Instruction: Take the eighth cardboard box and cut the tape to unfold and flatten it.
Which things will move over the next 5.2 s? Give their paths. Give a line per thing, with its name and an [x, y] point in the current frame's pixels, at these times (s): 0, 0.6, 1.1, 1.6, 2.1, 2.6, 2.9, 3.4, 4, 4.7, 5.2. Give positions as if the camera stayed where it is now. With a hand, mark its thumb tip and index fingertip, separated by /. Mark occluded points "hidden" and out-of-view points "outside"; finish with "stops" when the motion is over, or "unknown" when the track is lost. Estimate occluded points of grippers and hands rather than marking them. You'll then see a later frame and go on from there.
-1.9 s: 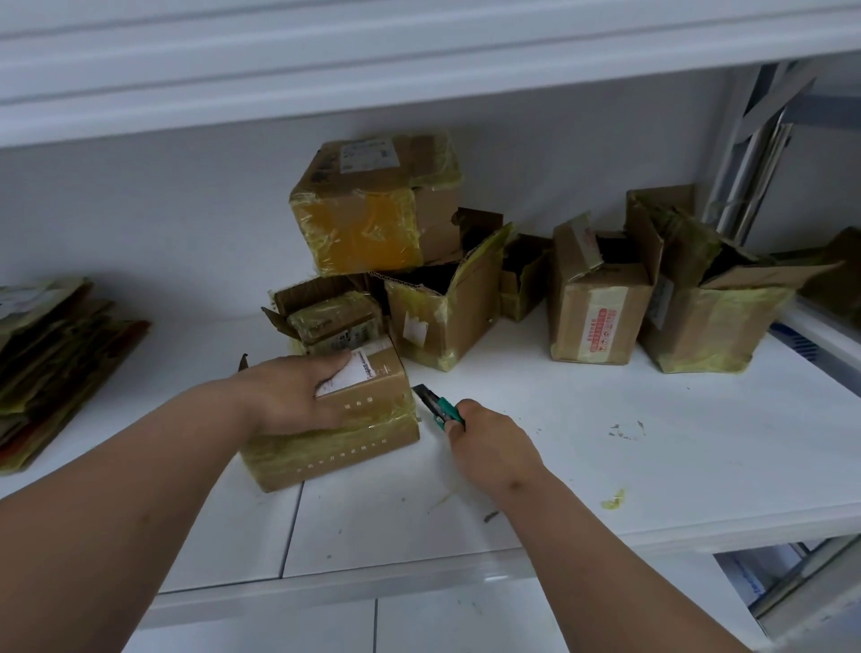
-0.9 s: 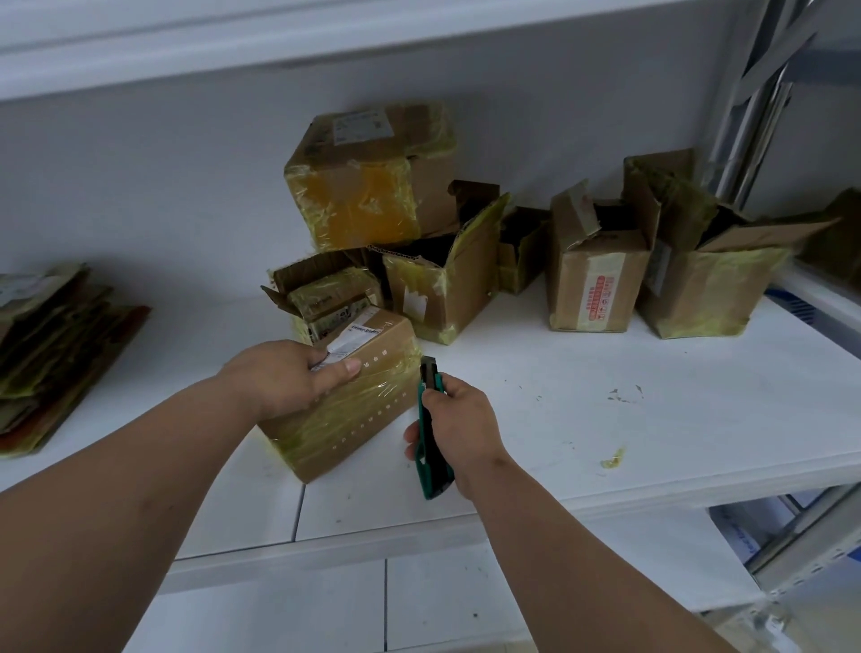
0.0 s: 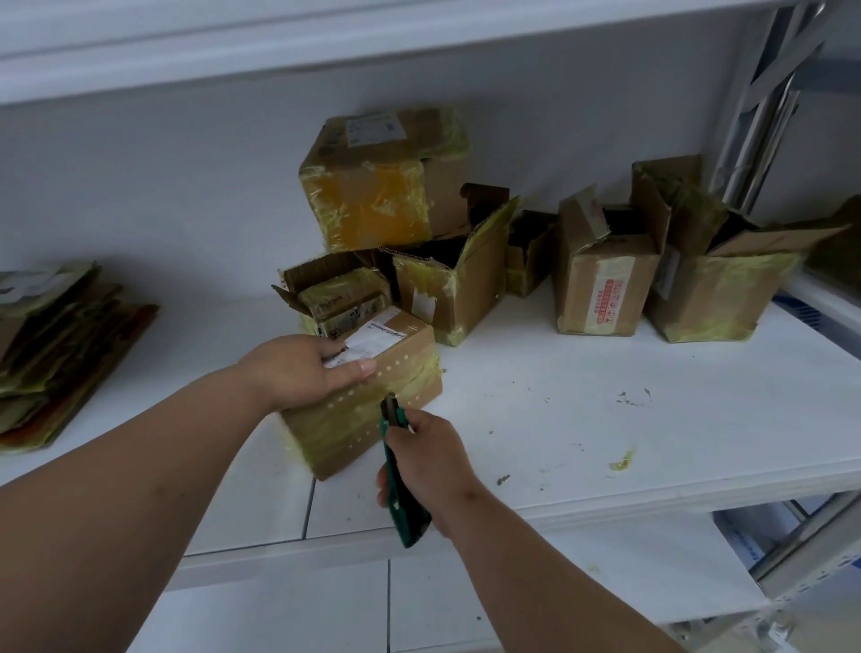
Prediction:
small brown cardboard box with white label: [363, 388] [371, 382] [374, 380] [379, 381] [367, 383] [351, 396] [347, 396] [348, 398] [355, 396] [364, 396] [366, 395]
green utility knife: [402, 474] [397, 480] [414, 490] [422, 515] [406, 538] [413, 559] [433, 547] [427, 523] [445, 562] [446, 483] [440, 490]
left hand: [375, 362]/[350, 344] [359, 387]/[348, 345] [371, 397]/[359, 344] [362, 421]/[369, 356] [367, 416]/[368, 350] [370, 416]/[374, 354] [368, 414]/[372, 356] [367, 412]/[374, 355] [375, 402]/[378, 349] [397, 395]/[393, 345] [399, 397]/[393, 346]
right hand: [399, 436]/[382, 426] [399, 442]/[381, 433] [400, 453]/[382, 449] [411, 477]/[383, 464] [400, 495]/[371, 478] [407, 501]/[389, 481] [432, 494]/[417, 472] [419, 473]/[405, 451] [435, 499]/[411, 472] [441, 472]/[443, 418] [436, 488]/[440, 427]

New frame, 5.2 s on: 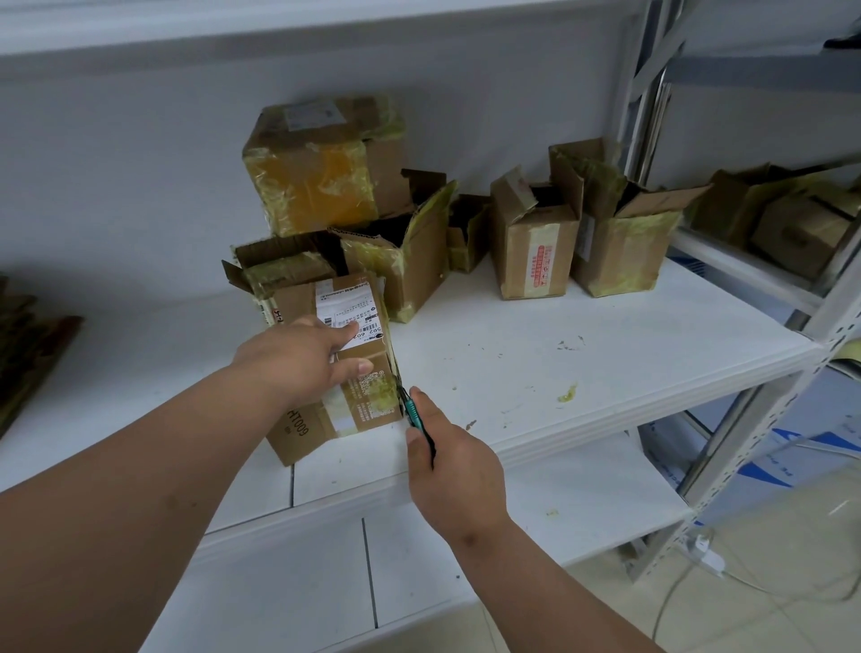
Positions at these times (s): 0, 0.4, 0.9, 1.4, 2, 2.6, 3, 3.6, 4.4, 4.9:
small brown cardboard box with white label: [336, 365] [335, 360] [335, 360] [336, 351] [304, 365] [302, 365] [307, 380] [306, 372] [279, 357] [296, 361]
green utility knife: [420, 428] [417, 425] [411, 428] [454, 407] [411, 376] [458, 384] stops
left hand: [369, 361]/[357, 318] [370, 361]/[355, 321] [371, 361]/[356, 317] [398, 347]/[352, 327] [257, 372]/[283, 339] [279, 392]/[277, 330] [278, 404]/[274, 330] [259, 352]/[252, 359] [234, 340]/[144, 316] [190, 395]/[223, 342]
right hand: [416, 430]/[411, 381] [413, 426]/[409, 380] [421, 434]/[414, 401] [453, 411]/[443, 382] [426, 395]/[418, 353] [371, 380]/[382, 371] [378, 392]/[377, 369] [328, 371]/[381, 326] [361, 316]/[359, 317] [380, 327]/[364, 322]

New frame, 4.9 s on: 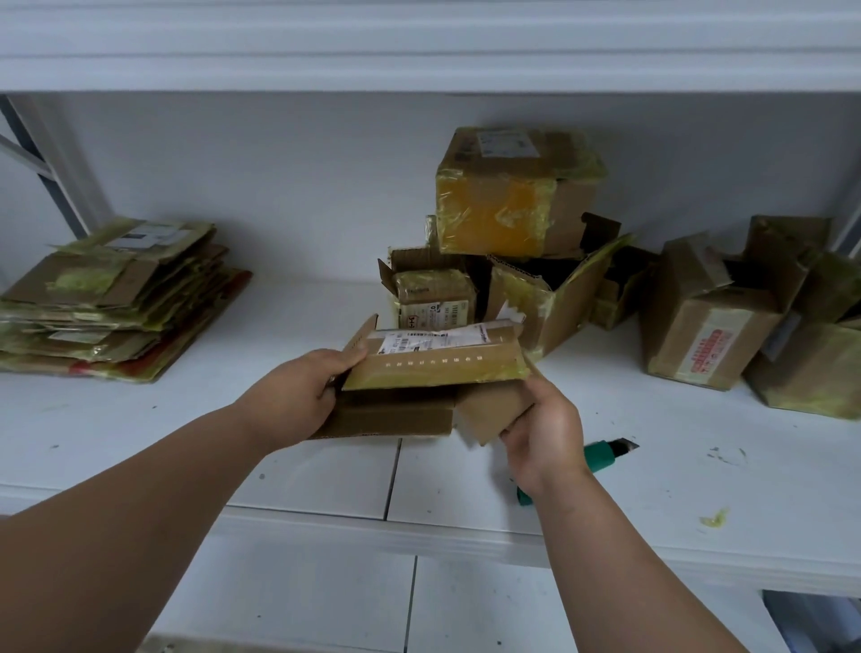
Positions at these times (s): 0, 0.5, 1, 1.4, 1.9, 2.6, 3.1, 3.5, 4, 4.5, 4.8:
small brown cardboard box with white label: [428, 380] [418, 404] [414, 416] [409, 414] [409, 413] [407, 415] [404, 414] [404, 418] [399, 426] [374, 335] [374, 426]
left hand: [331, 382]/[369, 341] [332, 424]/[375, 394] [378, 453]/[377, 418] [391, 450]/[383, 413] [404, 422]/[392, 385] [404, 413]/[384, 371] [399, 420]/[388, 380] [394, 427]/[376, 384] [374, 427]/[363, 384] [318, 364]/[271, 290] [279, 373]/[307, 332]
right hand: [519, 373]/[503, 361] [491, 427]/[496, 393] [493, 441]/[493, 395] [439, 430]/[460, 402] [421, 419]/[440, 383] [411, 409]/[441, 371] [415, 430]/[440, 389] [465, 415]/[482, 383] [487, 435]/[482, 428] [452, 365]/[450, 326] [437, 478]/[394, 451]

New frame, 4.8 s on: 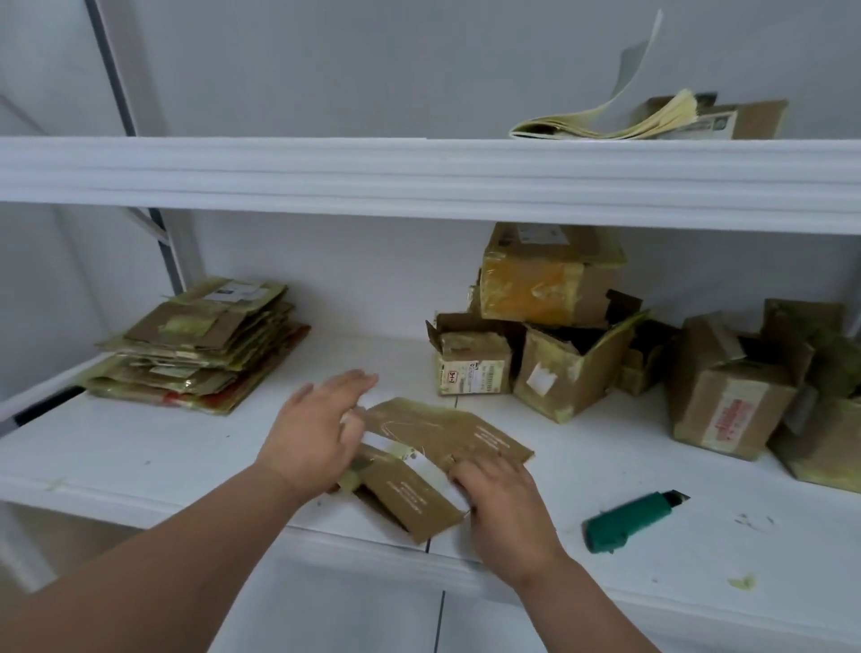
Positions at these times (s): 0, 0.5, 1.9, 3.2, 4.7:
small brown cardboard box with white label: [424, 460] [410, 489] [410, 504] [212, 373] [206, 329]
left hand: [357, 405]/[377, 376] [395, 524]/[394, 480] [370, 506]/[363, 451] [110, 405]/[111, 375] [174, 356]/[181, 327]
right hand: [477, 513]/[441, 484] [440, 513]/[440, 476] [449, 472]/[459, 460] [241, 411]/[261, 368] [177, 352]/[209, 333]

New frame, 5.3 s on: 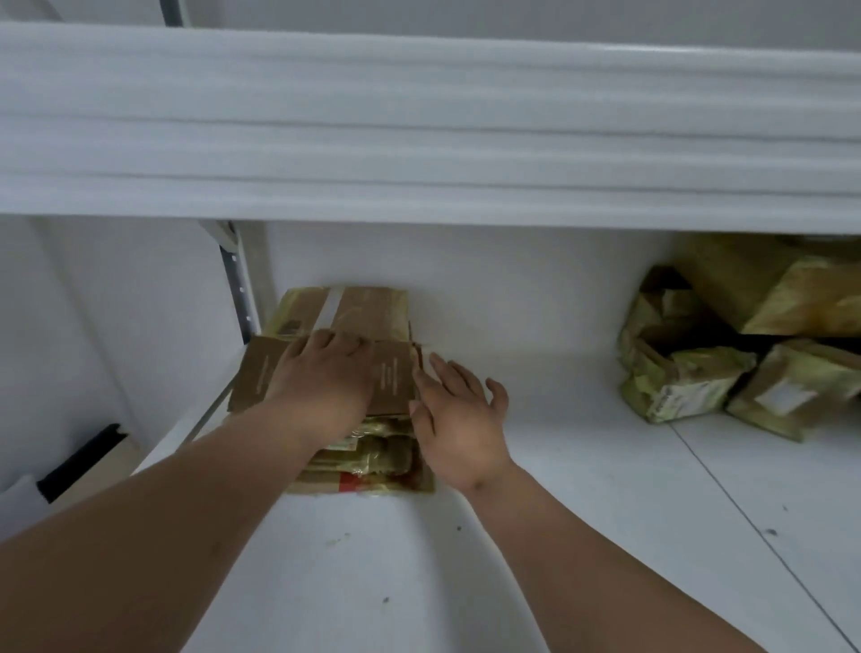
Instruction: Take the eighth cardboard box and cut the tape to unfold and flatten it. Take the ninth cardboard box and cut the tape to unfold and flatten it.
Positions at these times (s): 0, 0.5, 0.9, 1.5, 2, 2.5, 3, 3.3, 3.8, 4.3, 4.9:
small brown cardboard box with white label: [336, 350] [284, 320] stops
cardboard box with orange-yellow tape: [780, 283] [780, 283] [780, 283] [772, 294] [750, 295] [733, 331] [682, 490] [687, 488] [707, 483] [690, 477] [704, 481]
left hand: [376, 361]/[374, 331] [586, 437]/[589, 408] [771, 437]/[759, 435] [809, 301]/[811, 239] [830, 306]/[822, 271] [835, 396]/[807, 349] [704, 547]/[693, 487] [752, 543]/[697, 483] outside outside outside
right hand: [419, 401]/[411, 372] [684, 503]/[656, 469] outside/[849, 498] outside outside outside outside outside outside outside outside

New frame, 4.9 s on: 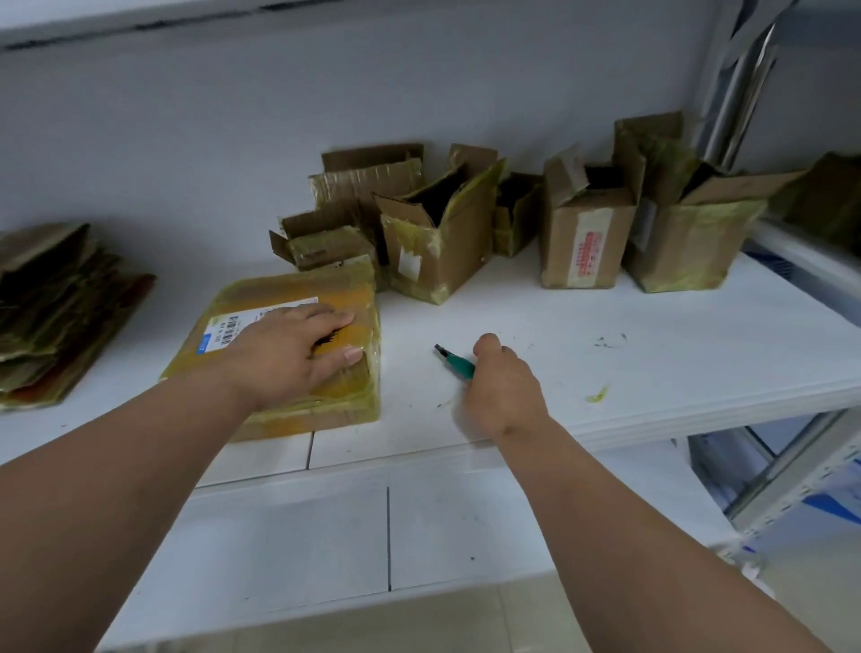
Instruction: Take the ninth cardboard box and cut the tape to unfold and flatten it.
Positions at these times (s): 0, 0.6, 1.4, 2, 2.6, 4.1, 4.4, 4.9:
green utility knife: [463, 368] [401, 356] [393, 334] [387, 333] [394, 359] [422, 398] [416, 399] [403, 393]
cardboard box with orange-yellow tape: [285, 353] [288, 340] [286, 337] [286, 339] [284, 338] [307, 333] stops
left hand: [356, 347]/[354, 309] [348, 307]/[351, 287] [351, 289]/[357, 273] [351, 288]/[357, 275] [358, 282]/[359, 271] [355, 324]/[346, 286] [365, 314]/[340, 292] [337, 326]/[337, 290]
right hand: [478, 382]/[478, 357] [418, 369]/[406, 334] [412, 350]/[408, 313] [398, 349]/[399, 305] [406, 375]/[403, 347] [420, 375]/[428, 349] [414, 374]/[416, 353] [404, 368]/[404, 351]

